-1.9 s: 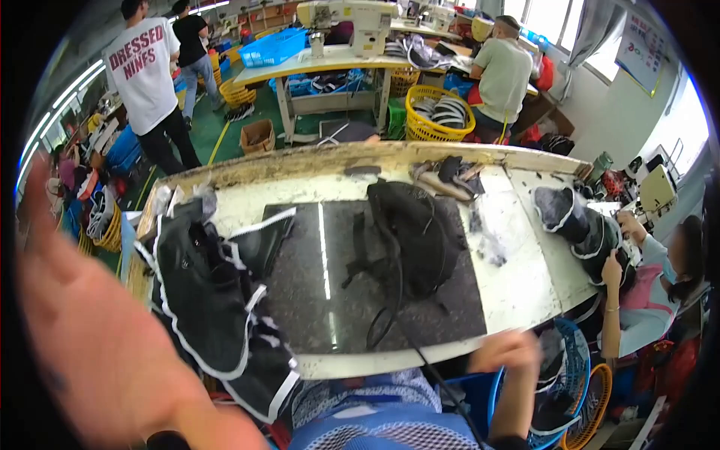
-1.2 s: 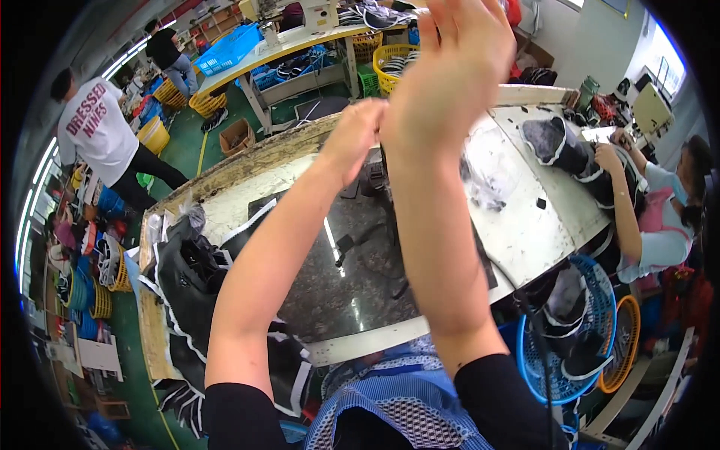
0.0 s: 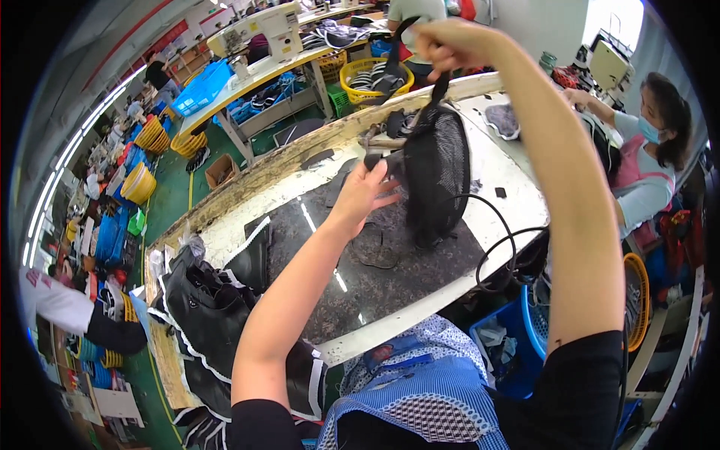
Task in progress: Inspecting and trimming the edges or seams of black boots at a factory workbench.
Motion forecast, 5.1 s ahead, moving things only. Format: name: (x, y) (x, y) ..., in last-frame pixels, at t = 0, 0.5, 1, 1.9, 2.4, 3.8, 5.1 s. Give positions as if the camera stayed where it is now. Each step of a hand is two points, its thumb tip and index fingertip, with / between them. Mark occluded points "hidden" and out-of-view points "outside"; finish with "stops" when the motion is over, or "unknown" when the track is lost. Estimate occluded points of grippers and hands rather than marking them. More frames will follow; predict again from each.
black mesh waist pouch: (435, 169) (582, 295) hidden hidden hidden hidden hidden
black boot upper with white trim: (208, 315) (208, 315) (208, 315) (208, 315) (208, 315) (208, 315) (231, 332)
left hand: (383, 162)/(391, 163) (606, 226)/(612, 217) (388, 365)/(390, 357) (323, 417)/(330, 426) (360, 412)/(362, 396) (389, 398)/(386, 393) (211, 297)/(206, 302)
right hand: (409, 27)/(435, 54) (595, 246)/(588, 261) (539, 423)/(552, 426) (518, 378)/(515, 386) (445, 338)/(440, 351) (411, 375)/(412, 371) (410, 271)/(419, 266)

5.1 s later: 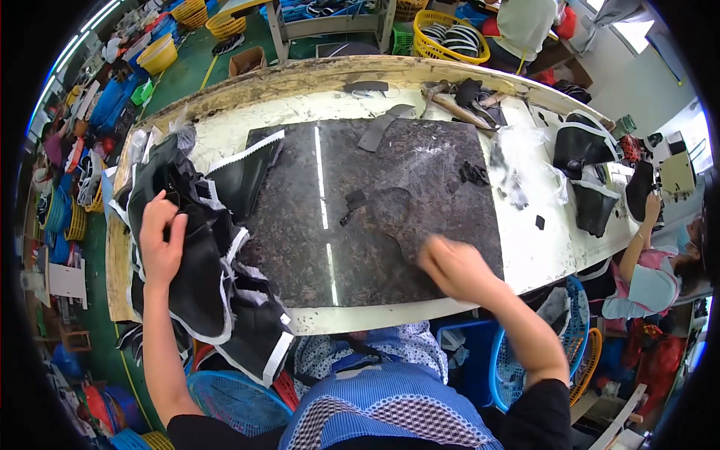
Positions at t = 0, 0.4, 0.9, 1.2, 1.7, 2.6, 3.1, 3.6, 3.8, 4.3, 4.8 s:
black boot upper with white trim: (193, 259) (239, 254) (269, 251) (260, 244) (313, 240) (334, 240) (330, 224) (329, 229) (336, 228) (357, 225) (362, 231)
small metal zipper slider: (344, 219) (344, 219) (344, 219) (344, 219) (370, 254) (416, 315) (409, 293) (401, 264) (400, 281) (414, 281) (432, 290)
left hand: (181, 208)/(174, 214) (242, 184)/(213, 201) (322, 182)/(294, 191) (313, 176)/(282, 185) (384, 211)/(375, 201) (419, 331)/(414, 324) (362, 282)/(353, 281) (366, 274)/(377, 307) (364, 286)/(388, 282) (379, 267)/(388, 278) (411, 271)/(411, 269)
right hand: (427, 262)/(438, 261) (416, 235)/(414, 221) (372, 202)/(375, 195) (425, 274)/(422, 261) (423, 230)/(422, 223) (428, 314)/(424, 314) (386, 289)/(385, 283) (408, 255)/(405, 259) (409, 281)/(405, 278) (425, 277)/(421, 277) (441, 291)/(438, 283)

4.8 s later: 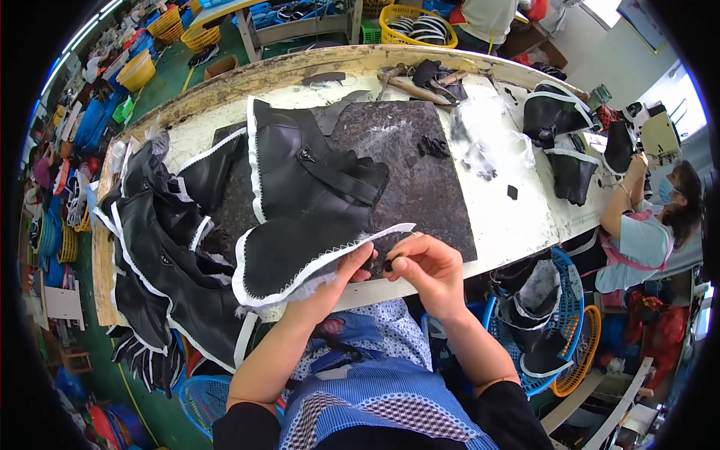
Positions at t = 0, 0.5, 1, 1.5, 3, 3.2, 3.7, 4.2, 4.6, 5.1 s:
black boot upper with white trim: (309, 208) (321, 205) (306, 203) (174, 214) (319, 232) stops
small metal zipper slider: (389, 264) (385, 269) (372, 251) hidden hidden hidden hidden hidden hidden hidden
left hand: (366, 246)/(367, 245) (380, 258)/(377, 270) (381, 265)/(374, 277) outside/(211, 422) (360, 231)/(355, 243) (352, 265)/(351, 252) (345, 265)/(345, 255) (346, 261)/(343, 249) (355, 261)/(353, 250) (355, 265)/(354, 259)
right hand: (398, 264)/(394, 256) (393, 272)/(393, 262) (388, 256)/(387, 247) (338, 188)/(352, 136) (366, 269)/(362, 268) (368, 251)/(360, 243) (366, 243)/(354, 232) (366, 256)/(357, 250) (366, 261)/(357, 259) (376, 263)/(373, 251)

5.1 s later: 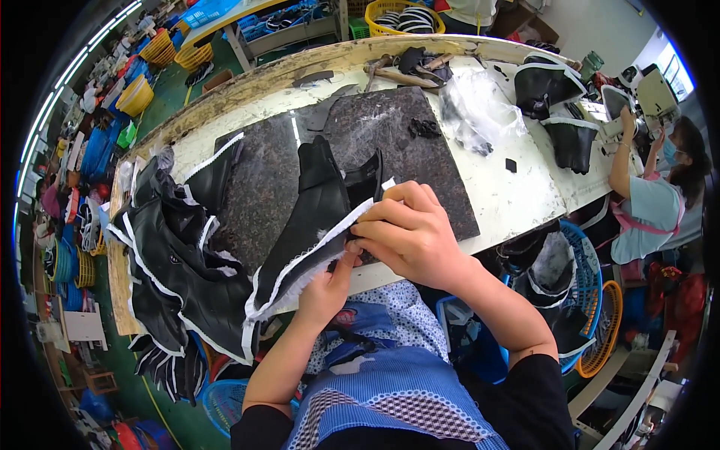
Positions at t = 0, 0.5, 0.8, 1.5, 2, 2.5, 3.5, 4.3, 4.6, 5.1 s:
black boot upper with white trim: (315, 219) (314, 216) (312, 225) (324, 238) (343, 255) (336, 223) (314, 214) (289, 219) (297, 218) (296, 219)
left hand: (353, 249)/(354, 244) (351, 258)/(351, 257) (344, 268)/(345, 267) (359, 279)/(358, 269) (341, 308)/(315, 260) (328, 283)/(328, 248) (345, 250)/(340, 216) (311, 282)/(318, 274) (313, 284)/(321, 279) (318, 288)/(325, 285)
right hand: (370, 243)/(363, 230) (365, 239)/(368, 229) (357, 255)/(359, 248) (368, 263)/(370, 258) (384, 223)/(398, 190) (371, 209)/(389, 181) (351, 241)/(354, 236) (327, 267)/(328, 262) (331, 267)/(332, 263) (331, 269)/(333, 266)

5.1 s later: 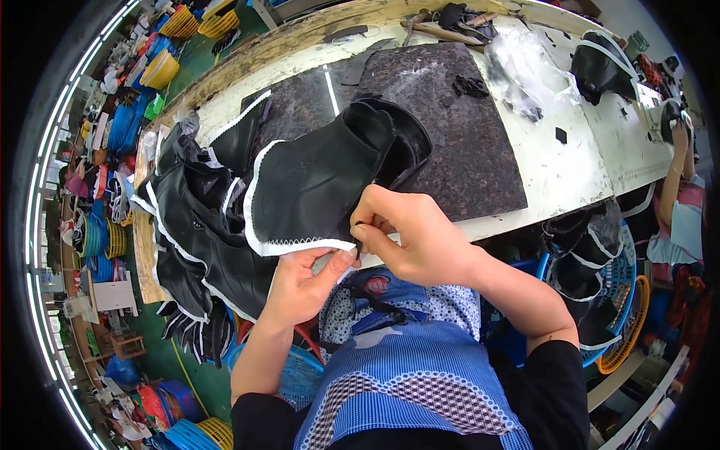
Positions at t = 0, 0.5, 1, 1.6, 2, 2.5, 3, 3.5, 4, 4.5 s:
black boot upper with white trim: (326, 178) (326, 173) (340, 184) (360, 206) (374, 197) (603, 35) (546, 60) stops
black boot upper with white trim: (208, 238) (208, 238) (208, 238) (208, 238) (208, 238) (208, 238) (209, 232) (239, 176) (322, 167) (326, 148)
clear plastic bag: (526, 73) (526, 73) (526, 73) (526, 73) (526, 73) (526, 73) (526, 73) outside (400, 11) (399, 15)
left hand: (350, 255)/(359, 251) (347, 252)/(355, 246) (370, 256)/(368, 238) (369, 269)/(359, 234) (373, 261)/(378, 236) (381, 264)/(382, 246) (207, 202)/(205, 211) (263, 153)/(245, 167) (375, 133)/(359, 139) (327, 155)/(319, 150)
right hand: (366, 234)/(369, 231) (366, 224)/(366, 216) (405, 180)/(407, 178) (405, 178)/(417, 109) (451, 204)/(453, 186) (593, 32)/(601, 33) (516, 72)/(522, 30) outside (441, 5)/outside (461, 95)/(463, 91)

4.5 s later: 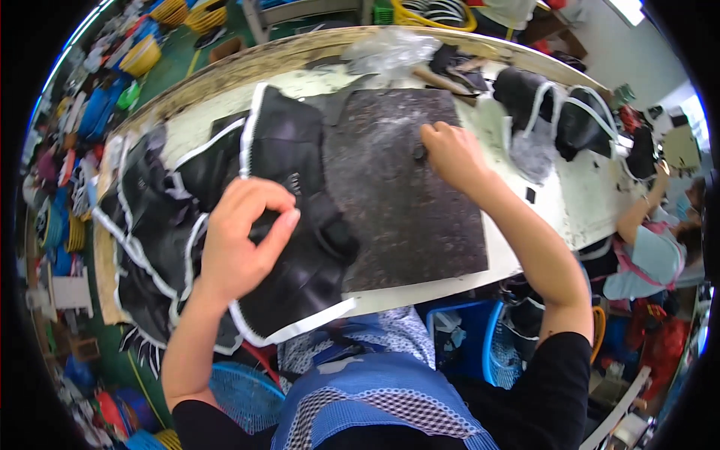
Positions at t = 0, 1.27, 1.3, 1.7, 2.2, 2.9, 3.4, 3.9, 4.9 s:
black boot upper with white trim: (295, 214) (285, 231) (285, 228) (277, 235) (298, 225) (348, 201) (361, 205) (358, 202) (304, 209)
small metal zipper slider: hidden (399, 301) (395, 298) (383, 300) (365, 303) (413, 279) (418, 281) (412, 273) (313, 196)
left hand: (295, 221)/(288, 216) (320, 310)/(314, 297) (318, 309)/(311, 296) (322, 321)/(314, 313) (323, 280)/(339, 309) (399, 272)/(403, 255) (409, 278)/(410, 265) (414, 285)/(408, 286) (315, 216)/(323, 215)
right hand: (434, 148)/(436, 145) (406, 297)/(402, 297) (400, 297)/(395, 296) (339, 322)/(337, 315) (370, 295)/(363, 294) (422, 284)/(423, 274) (427, 280)/(429, 278) (423, 277)/(425, 272) (395, 185)/(406, 189)

